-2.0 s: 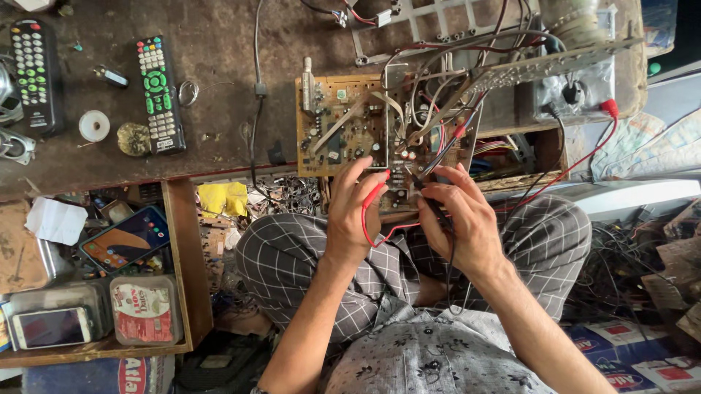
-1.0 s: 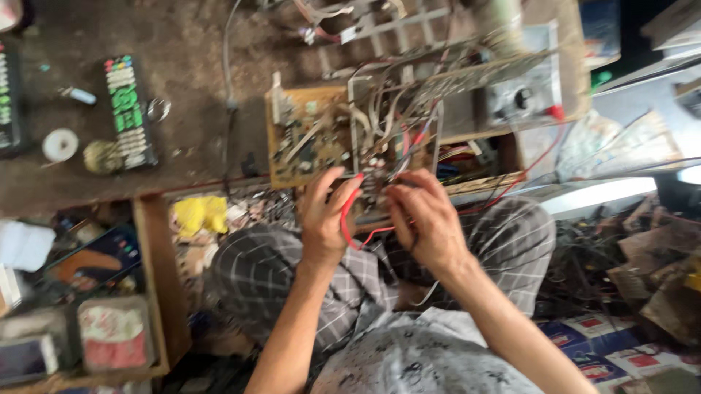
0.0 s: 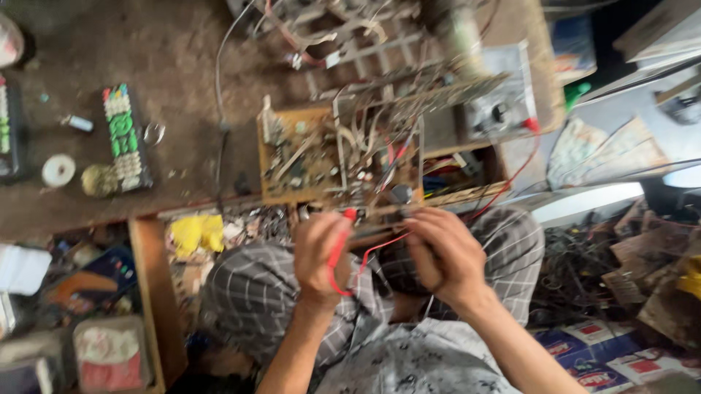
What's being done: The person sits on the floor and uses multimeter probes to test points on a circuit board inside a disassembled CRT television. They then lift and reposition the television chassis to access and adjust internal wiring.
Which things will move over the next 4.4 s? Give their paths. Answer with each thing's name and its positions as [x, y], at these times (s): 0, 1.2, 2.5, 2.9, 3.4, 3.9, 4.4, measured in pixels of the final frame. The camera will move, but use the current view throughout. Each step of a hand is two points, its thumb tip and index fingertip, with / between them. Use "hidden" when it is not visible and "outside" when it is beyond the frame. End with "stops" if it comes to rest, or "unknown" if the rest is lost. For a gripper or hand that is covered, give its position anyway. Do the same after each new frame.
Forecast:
red multimeter probe: [342, 235] [434, 239] [385, 205] [383, 204] [402, 219] [397, 224] [526, 327]
black multimeter probe: [414, 235] [322, 218] [339, 211] [342, 204] [339, 208] [344, 210] [345, 203]
left hand: [346, 231]/[344, 222] [332, 213]/[322, 209] [337, 207]/[340, 201] [338, 208]/[339, 204] [346, 204]/[339, 197] [352, 207]/[348, 196] [348, 203]/[344, 193]
right hand: [414, 232]/[412, 219] [433, 243]/[438, 234] [383, 211]/[380, 200] [383, 213]/[382, 200] [403, 223]/[403, 218] [396, 231]/[397, 224] [479, 303]/[495, 302]

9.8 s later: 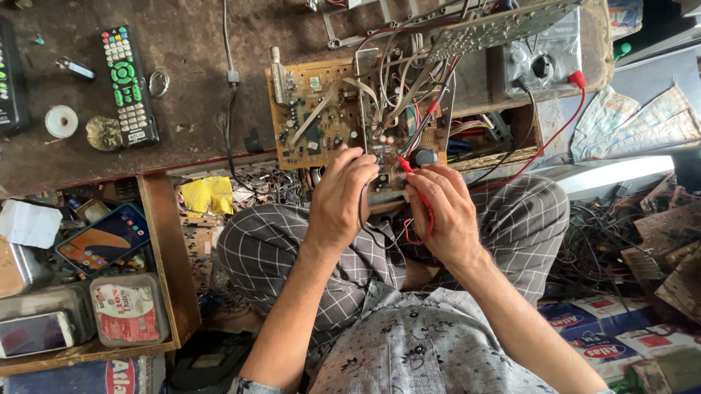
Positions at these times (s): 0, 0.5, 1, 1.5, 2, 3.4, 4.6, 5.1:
red multimeter probe: [413, 178] [413, 179] [411, 177] [409, 175] [416, 178] [428, 189] [442, 161] [431, 155]
black multimeter probe: [369, 173] [366, 173] [365, 174] [365, 174] [366, 175] [387, 171] stops
left hand: [374, 175]/[373, 163] [372, 173]/[371, 164] [368, 175]/[369, 169] [371, 174]/[369, 167] [371, 175]/[370, 168] [392, 180]/[387, 171] stops
right hand: [410, 189]/[410, 174] [410, 189]/[411, 173] [407, 187]/[408, 171] [405, 185]/[406, 168] [412, 186]/[414, 171] [426, 198]/[430, 188] [439, 164]/[446, 152] [428, 158]/[435, 149]

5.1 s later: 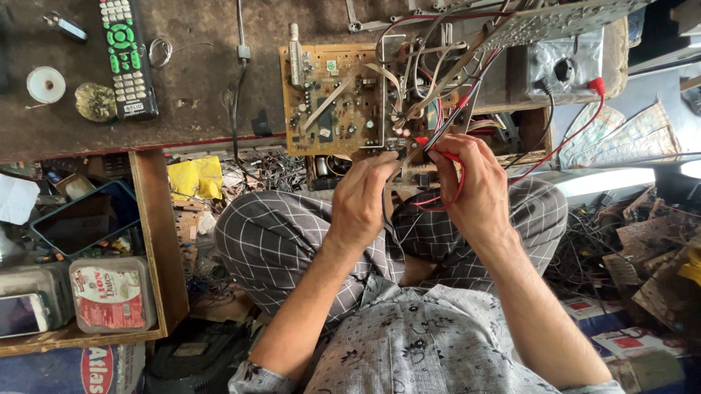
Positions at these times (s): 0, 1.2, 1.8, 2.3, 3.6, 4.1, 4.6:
red multimeter probe: [437, 150] [460, 221] [449, 214] [444, 210] [448, 209] [458, 214] [468, 182]
black multimeter probe: [394, 166] [377, 179] [338, 191] [364, 184] [385, 171] [386, 171] [394, 164]
left hand: [391, 170]/[392, 162] [378, 186]/[369, 179] [335, 199]/[326, 188] [371, 193]/[364, 182] [386, 178]/[382, 170] [386, 176]/[383, 168] [395, 171]/[391, 164]
right hand: [434, 154]/[442, 144] [452, 217]/[470, 232] [429, 224]/[435, 212] [424, 222]/[430, 209] [427, 222]/[434, 205] [443, 220]/[443, 204] [468, 179]/[479, 172]

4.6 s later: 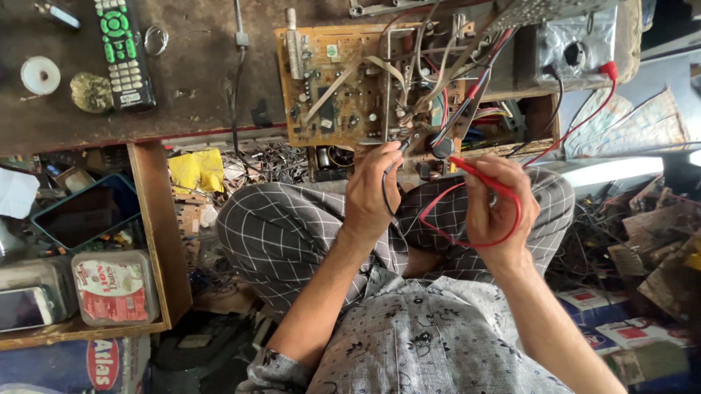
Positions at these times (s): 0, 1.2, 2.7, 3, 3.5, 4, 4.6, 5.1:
red multimeter probe: [473, 172] [454, 136] [473, 197] [474, 200] [454, 203] [441, 193] [444, 194] [457, 186]
black multimeter probe: [396, 153] [411, 151] [385, 165] [385, 185] [385, 161] [390, 156] [395, 159] [399, 162]
left hand: [397, 161]/[393, 153] [405, 161]/[405, 149] [390, 169]/[381, 161] [389, 193]/[379, 185] [396, 156]/[394, 148] [399, 157]/[397, 152] [399, 160]/[400, 154] [402, 161]/[405, 155]
right hand: [472, 169]/[485, 162] [454, 140]/[469, 132] [470, 196]/[479, 194] [468, 200]/[477, 200] [448, 203]/[455, 198] [431, 203]/[438, 190] [434, 204]/[444, 192] [451, 188]/[462, 181]

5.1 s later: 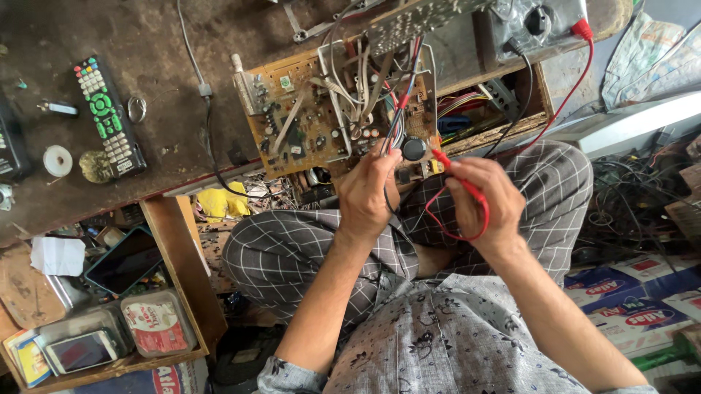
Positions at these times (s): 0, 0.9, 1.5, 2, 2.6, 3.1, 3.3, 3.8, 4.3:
red multimeter probe: [456, 173] [443, 118] [439, 112] [469, 156] [470, 172] [470, 167] [467, 160] [464, 157] [451, 136]
black multimeter probe: [389, 160] [405, 150] stops
left hand: [393, 158]/[393, 152] [401, 155]/[404, 148] [403, 156]/[405, 147] [400, 150]/[396, 145] [401, 151]/[397, 144] [398, 150]/[396, 142] [398, 151]/[397, 142] [403, 149]/[399, 146] [405, 148]/[400, 147]
right hand: [451, 175]/[459, 167] [444, 123]/[447, 114] [432, 116]/[439, 108] [469, 158]/[480, 158] [465, 177]/[475, 172] [466, 175]/[476, 170] [465, 170]/[472, 161] [462, 165]/[469, 156] [450, 142]/[454, 133]

